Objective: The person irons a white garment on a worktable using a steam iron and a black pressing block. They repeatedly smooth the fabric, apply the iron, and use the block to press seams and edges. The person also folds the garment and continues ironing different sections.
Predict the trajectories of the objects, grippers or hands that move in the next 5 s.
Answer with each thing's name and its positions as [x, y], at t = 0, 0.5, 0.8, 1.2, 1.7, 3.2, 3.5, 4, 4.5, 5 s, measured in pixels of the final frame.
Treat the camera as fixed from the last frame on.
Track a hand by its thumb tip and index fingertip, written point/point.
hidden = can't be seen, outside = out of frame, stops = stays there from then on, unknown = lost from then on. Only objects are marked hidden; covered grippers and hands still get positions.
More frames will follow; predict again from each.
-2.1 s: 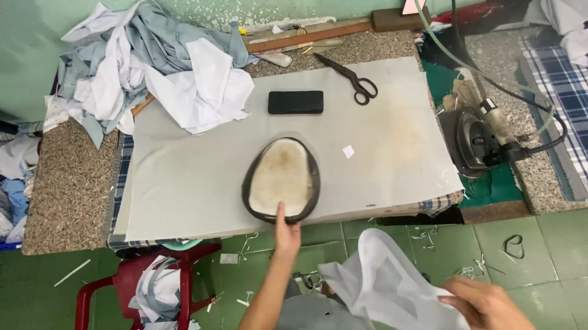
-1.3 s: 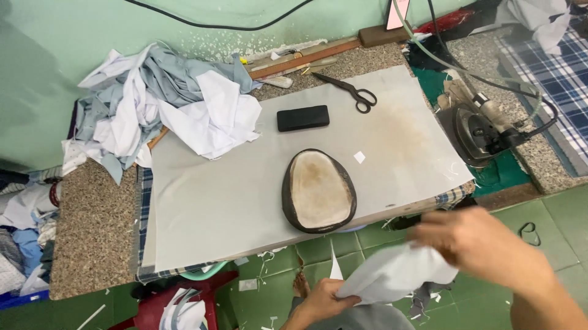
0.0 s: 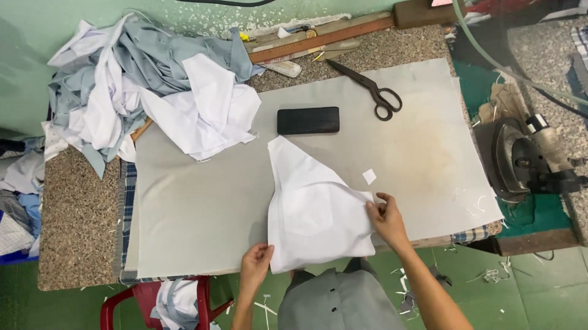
white shirt panel with pocket: [314, 211] [321, 208] [319, 210] [318, 202] [318, 200] [319, 195] [316, 206] [317, 193] stops
black rectangular pressing block: [308, 120] [308, 120] [308, 120] [308, 120] [308, 120] [308, 120] [308, 120] [324, 105] [343, 195] [233, 236]
steam iron: [524, 160] [524, 160] [524, 160] [524, 160] [524, 160] [524, 160] [524, 160] [524, 160] [532, 164] [452, 199]
small white square fabric scrap: [369, 176] [369, 176] [369, 176] [369, 176] [369, 176] [369, 176] [397, 195] hidden hidden hidden
left hand: [272, 247]/[272, 249] [309, 242]/[302, 227] [302, 186]/[301, 164] [257, 205]/[263, 205] [278, 183]/[276, 187] [314, 220]/[301, 196] [332, 144]/[320, 129] [329, 119]/[334, 92] [351, 210]/[347, 185] [247, 244]/[228, 228]
right hand: [370, 203]/[377, 196] [374, 215]/[382, 198] [335, 177]/[346, 155] [374, 181]/[379, 174] [346, 165]/[357, 152] [349, 190]/[354, 173] [386, 213]/[396, 195] [526, 196]/[577, 172] [532, 148]/[548, 143] [455, 196]/[460, 169]

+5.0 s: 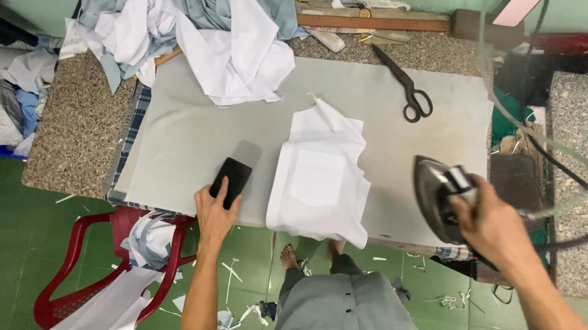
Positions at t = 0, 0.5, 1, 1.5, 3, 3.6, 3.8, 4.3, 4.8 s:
black rectangular pressing block: [228, 186] [208, 179] [211, 179] [211, 180] [217, 185] [240, 192] [281, 193] [318, 199] [316, 200]
steam iron: [452, 206] [304, 193] [313, 195] [317, 197] [349, 200] [362, 205] [376, 213] [434, 208] [432, 206]
left hand: [239, 197]/[226, 177] [220, 182]/[207, 168] [224, 185]/[209, 171] [224, 185]/[208, 171] [233, 190]/[214, 178] [251, 206]/[239, 184] [291, 212]/[294, 186] [325, 218]/[333, 199] [322, 218]/[331, 200]
right hand: [457, 202]/[468, 180] [280, 200]/[292, 183] [289, 201]/[303, 191] [294, 203]/[308, 192] [333, 218]/[341, 201] [345, 221]/[353, 206] [360, 220]/[369, 206] [434, 179]/[456, 183] [422, 224]/[456, 204]

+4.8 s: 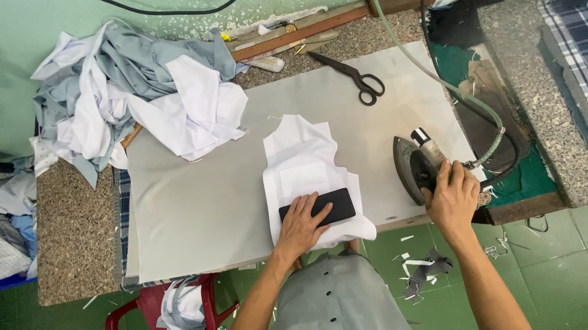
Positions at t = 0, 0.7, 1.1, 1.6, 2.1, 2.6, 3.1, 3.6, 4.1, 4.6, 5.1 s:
white shirt panel with pocket: [311, 179] [310, 186] [315, 188] [318, 191] [316, 185] stops
black rectangular pressing block: [318, 210] [203, 219] [203, 219] [203, 219] [203, 219] [201, 223] [252, 235] [288, 194] [299, 285] [307, 247] [308, 240]
steam iron: [426, 172] [429, 170] [429, 170] [429, 170] [429, 170] [429, 170] [429, 168] [431, 169] [343, 215] [303, 197] [296, 182]
left hand: [329, 224]/[331, 204] [250, 226]/[240, 212] [290, 252]/[275, 235] [285, 235]/[274, 220] [318, 208]/[297, 179] [246, 204]/[221, 184] [264, 245]/[247, 225] [305, 195]/[290, 179] [313, 290]/[298, 275] [321, 254]/[304, 240] [321, 245]/[303, 231]
right hand: [425, 192]/[446, 162] [363, 234]/[368, 224] [386, 225]/[394, 219] [370, 222]/[377, 206] [327, 196]/[330, 176] [406, 191]/[417, 173] [452, 197]/[453, 174] [424, 155]/[428, 153] [322, 220]/[332, 205] [275, 217]/[283, 192] [268, 199]/[278, 181]

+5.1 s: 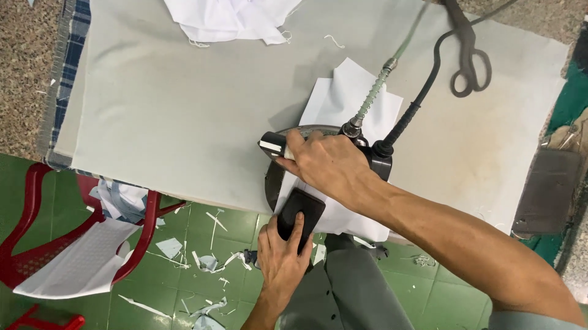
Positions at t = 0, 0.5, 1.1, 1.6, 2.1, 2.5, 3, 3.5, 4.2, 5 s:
black rectangular pressing block: [298, 220] [300, 213] [301, 210] [307, 177] [305, 152] [302, 154] [300, 191] [301, 205] [200, 85] [182, 81]
steam iron: [322, 154] [323, 137] [325, 122] [358, 105] [463, 205] [475, 201] [470, 201] [467, 201] [469, 195] [339, 215]
left hand: [310, 233]/[301, 214] [313, 225]/[302, 207] [315, 223]/[304, 203] [324, 190]/[311, 165] [314, 157]/[312, 133] [326, 166]/[310, 132] [318, 200]/[306, 177] [317, 217]/[307, 195] [254, 108]/[243, 86] [287, 186]/[326, 133]
right hand: [279, 161]/[303, 143] [279, 145]/[303, 130] [279, 132]/[305, 118] [332, 106]/[350, 87] [469, 184]/[489, 189] [469, 237]/[502, 220] [479, 186]/[506, 178] [479, 186]/[507, 180] [480, 180]/[505, 173] [336, 205]/[363, 201]

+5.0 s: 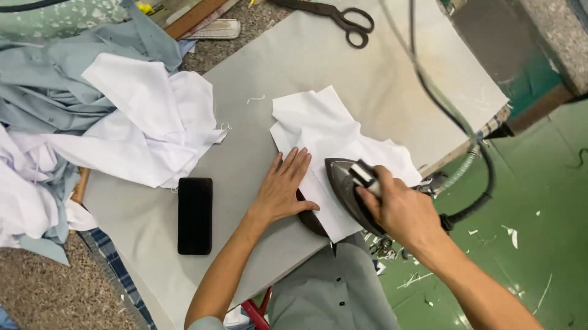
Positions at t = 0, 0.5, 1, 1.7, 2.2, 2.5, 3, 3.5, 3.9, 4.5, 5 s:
white shirt panel with pocket: [333, 149] [333, 149] [333, 149] [333, 149] [333, 149] [333, 149] [333, 149] [333, 149] [333, 149] [333, 149] [350, 162]
black rectangular pressing block: [195, 215] [195, 215] [195, 215] [195, 215] [195, 215] [195, 215] [195, 215] [204, 226] [299, 232] [278, 260] [212, 256]
steam iron: [372, 197] [350, 190] [365, 210] [373, 225] [380, 238] [385, 240] [395, 247] [484, 135] [454, 93] stops
left hand: [322, 212]/[310, 155] [321, 214]/[303, 148] [317, 214]/[323, 160] [317, 214]/[322, 165] [315, 209]/[321, 164] [315, 209]/[320, 164] [315, 210]/[320, 165] [232, 219]/[211, 209] [317, 228]/[288, 223] [293, 253]/[273, 246] [294, 170]/[292, 193]
right hand: [363, 195]/[377, 173] [334, 179]/[352, 177] [345, 200]/[364, 198] [358, 225]/[376, 220] [368, 243]/[388, 240] [373, 252]/[392, 245] [390, 264]/[403, 246] [481, 126]/[492, 109] [440, 74]/[457, 66] [436, 76]/[454, 70] [435, 71]/[453, 69]

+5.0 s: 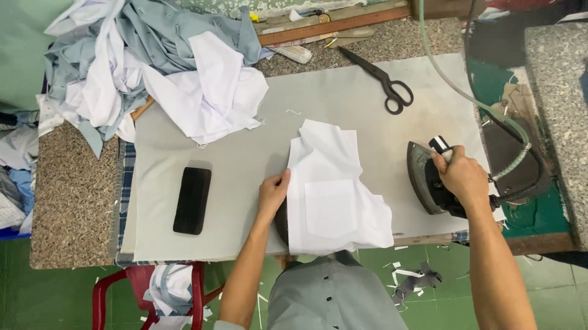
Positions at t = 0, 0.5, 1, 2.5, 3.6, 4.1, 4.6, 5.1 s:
white shirt panel with pocket: [333, 188] [310, 191] [306, 195] [295, 186] stops
black rectangular pressing block: [192, 200] [192, 200] [192, 200] [189, 194] [281, 252] [320, 225] [323, 224] [325, 212]
steam iron: [441, 181] [442, 179] [441, 179] [323, 215] [329, 219] [310, 166] [313, 151] [328, 142]
left hand: [288, 171]/[276, 188] [262, 174]/[267, 182] [282, 256]/[267, 242] [210, 192]/[187, 177] [293, 268]/[285, 241] [337, 239]/[320, 220] [340, 235]/[321, 219] [341, 225]/[322, 208]
right hand: [435, 153]/[454, 161] [435, 152]/[454, 160] [436, 154]/[452, 160] [311, 205]/[331, 202] [316, 211]/[335, 207] [288, 168]/[306, 156] [288, 152]/[305, 139] [304, 138]/[316, 131]

